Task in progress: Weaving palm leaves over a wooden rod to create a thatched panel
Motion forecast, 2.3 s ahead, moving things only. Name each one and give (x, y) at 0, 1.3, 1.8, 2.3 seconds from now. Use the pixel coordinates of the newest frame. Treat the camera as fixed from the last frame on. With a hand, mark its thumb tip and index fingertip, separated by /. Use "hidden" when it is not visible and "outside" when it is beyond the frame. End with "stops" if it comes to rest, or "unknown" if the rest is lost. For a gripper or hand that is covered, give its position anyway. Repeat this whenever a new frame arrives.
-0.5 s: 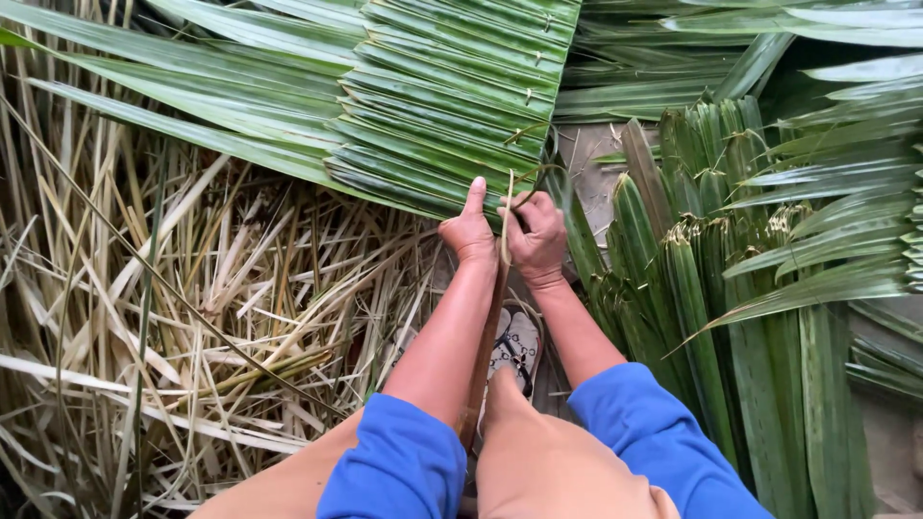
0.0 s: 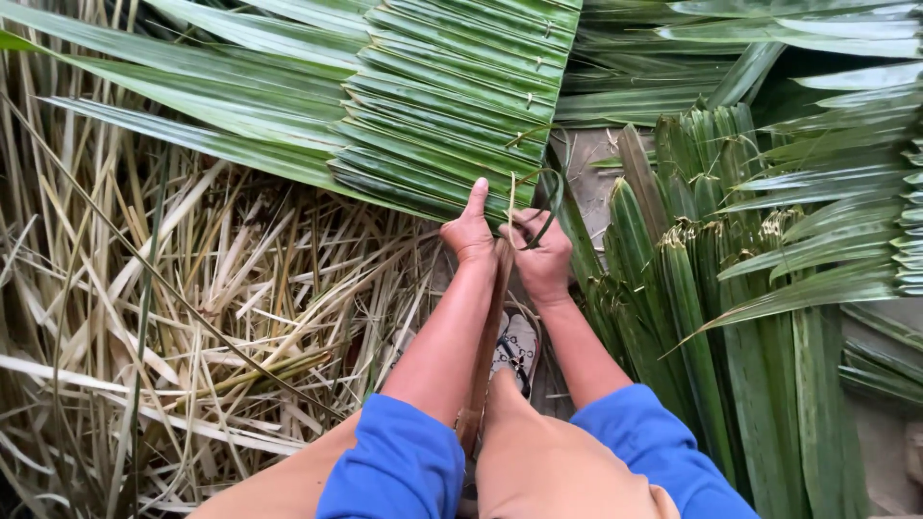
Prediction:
thin palm stitching strip: (531, 238) (566, 157) (560, 154) (601, 162)
right hand: (507, 223)/(511, 217) (504, 221)/(504, 217) (491, 246)/(495, 224) (506, 263)/(490, 239)

